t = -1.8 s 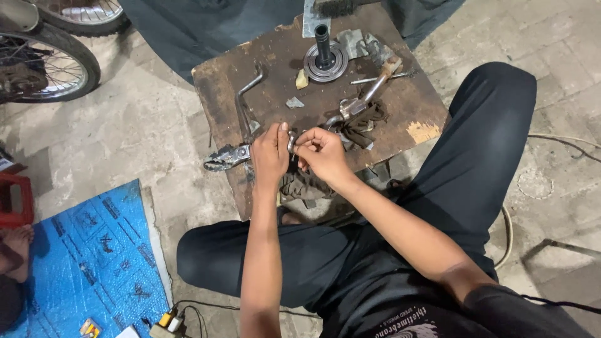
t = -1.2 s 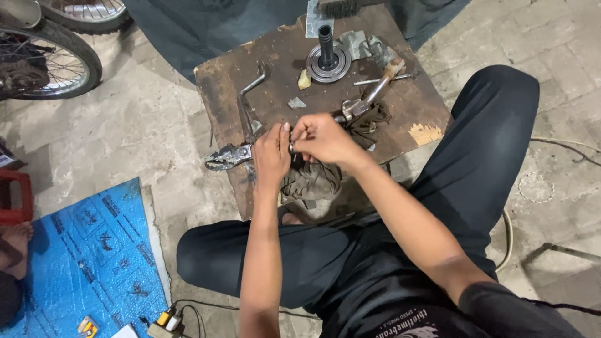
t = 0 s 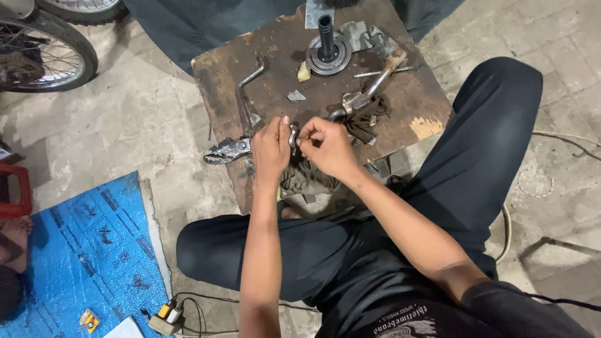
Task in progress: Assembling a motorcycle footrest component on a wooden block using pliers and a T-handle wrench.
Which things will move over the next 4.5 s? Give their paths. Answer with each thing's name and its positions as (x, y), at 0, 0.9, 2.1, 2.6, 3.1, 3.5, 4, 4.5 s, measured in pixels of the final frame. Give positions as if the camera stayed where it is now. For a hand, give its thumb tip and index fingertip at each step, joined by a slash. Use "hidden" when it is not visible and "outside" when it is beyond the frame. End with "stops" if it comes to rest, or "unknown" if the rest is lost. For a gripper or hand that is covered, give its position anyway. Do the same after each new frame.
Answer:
metal motorcycle footrest bar with pegs and lever: (329, 119) (327, 119) (316, 133) (314, 133) (318, 131) (321, 130) (325, 133) (325, 134)
left hand: (281, 116)/(284, 139) (282, 117)/(287, 139) (285, 118)/(290, 134) (285, 118)/(287, 135) (304, 130)/(297, 134) (305, 130)/(293, 143) (312, 134)/(299, 146) (313, 133)/(303, 136)
right hand: (304, 143)/(301, 140) (305, 138)/(305, 131) (325, 131)/(324, 124) (326, 134)/(321, 127) (326, 117)/(326, 112) (348, 102)/(350, 94) (358, 93)/(360, 87) (356, 99)/(357, 93)

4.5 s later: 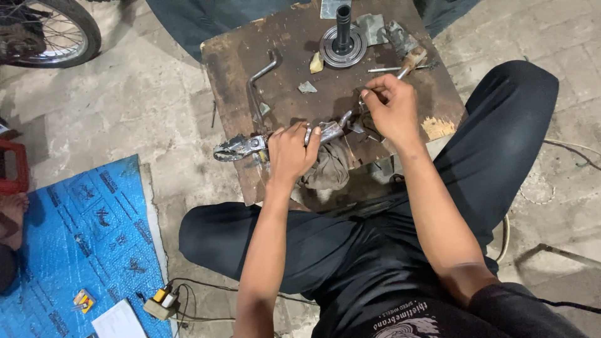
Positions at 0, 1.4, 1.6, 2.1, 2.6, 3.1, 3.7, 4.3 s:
metal motorcycle footrest bar with pegs and lever: (332, 129) (296, 113) (274, 103) (267, 66) (292, 67) (295, 66) (291, 99) (282, 97)
left hand: (321, 127)/(310, 129) (278, 110)/(269, 104) (258, 91)/(245, 81) (253, 38)/(242, 16) (295, 39)/(293, 23) unknown
right hand: (367, 95)/(368, 89) (374, 94)/(375, 93) (367, 107)/(371, 107) (344, 122)/(340, 122) (304, 67)/(305, 68) (310, 31)/(294, 20) (300, 62)/(289, 44) (293, 94)/(291, 80)

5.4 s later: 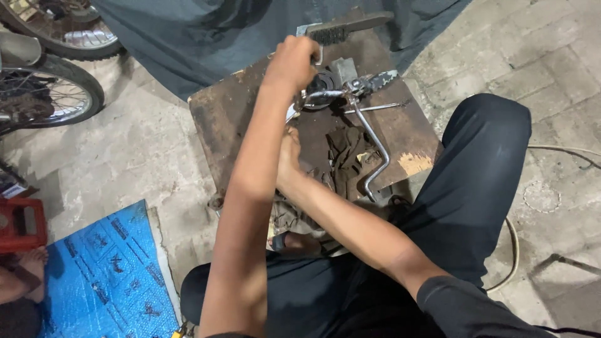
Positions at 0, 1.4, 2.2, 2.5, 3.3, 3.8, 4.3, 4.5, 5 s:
metal motorcycle footrest bar with pegs and lever: (296, 108) (288, 107) (280, 93) (279, 96) stops
dark brown rag: (347, 155) (347, 155) (347, 155) (347, 155) (347, 155) (329, 140) (310, 126) (300, 131) (300, 125)
left hand: (304, 69)/(317, 58) (252, 143)/(250, 133) (337, 187)/(330, 167) (338, 188)/(331, 181) (333, 185)/(329, 181) (326, 148)/(323, 143) (288, 129)/(287, 129) (286, 130)/(284, 128) (342, 161)/(343, 151)
right hand: (282, 138)/(281, 130) (363, 148)/(359, 145) (360, 169)/(357, 164) (362, 176)/(357, 173) (356, 173)/(353, 171) (361, 169)/(355, 165) stops

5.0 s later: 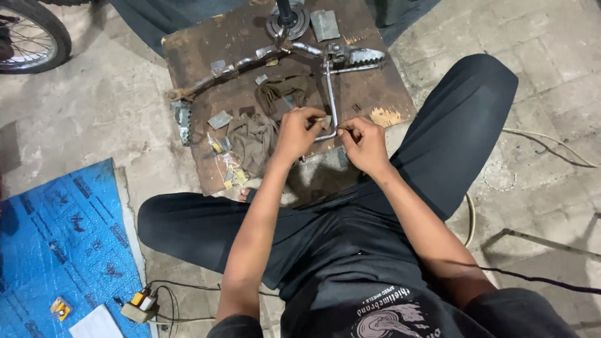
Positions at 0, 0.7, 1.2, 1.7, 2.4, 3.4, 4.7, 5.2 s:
left hand: (324, 125)/(326, 116) (309, 111)/(312, 106) (304, 124)/(304, 119) (303, 111)/(307, 107) (305, 118)/(307, 114) (315, 123)/(306, 125) (317, 135)/(303, 136) (317, 136)/(303, 136)
right hand: (343, 130)/(340, 128) (349, 130)/(345, 129) (349, 137)/(352, 140) (343, 129)/(342, 128) (343, 130)/(344, 127) (343, 124)/(342, 121) stops

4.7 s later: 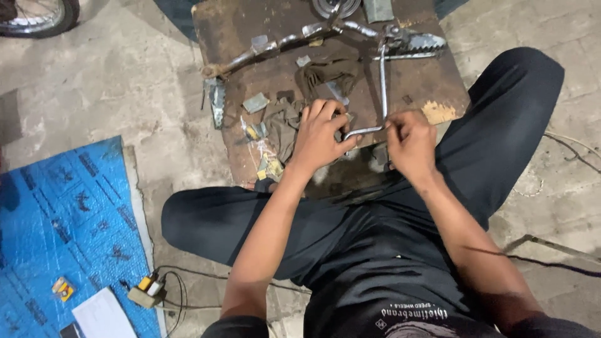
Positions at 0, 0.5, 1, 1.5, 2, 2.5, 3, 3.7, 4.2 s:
left hand: (356, 136)/(340, 136) (356, 137)/(340, 136) (357, 136)/(341, 134) (352, 139)/(340, 134) (352, 140)/(338, 135) (351, 140)/(343, 125) (354, 138)/(340, 135) (358, 123)/(345, 131) (359, 129)/(346, 136)
right hand: (390, 125)/(389, 122) (389, 125)/(385, 122) (389, 114)/(388, 108) (381, 105)/(378, 104) (375, 94)/(373, 94) (369, 98)/(375, 98) (379, 94)/(380, 93) (386, 127)/(387, 117) (394, 109)/(398, 101)

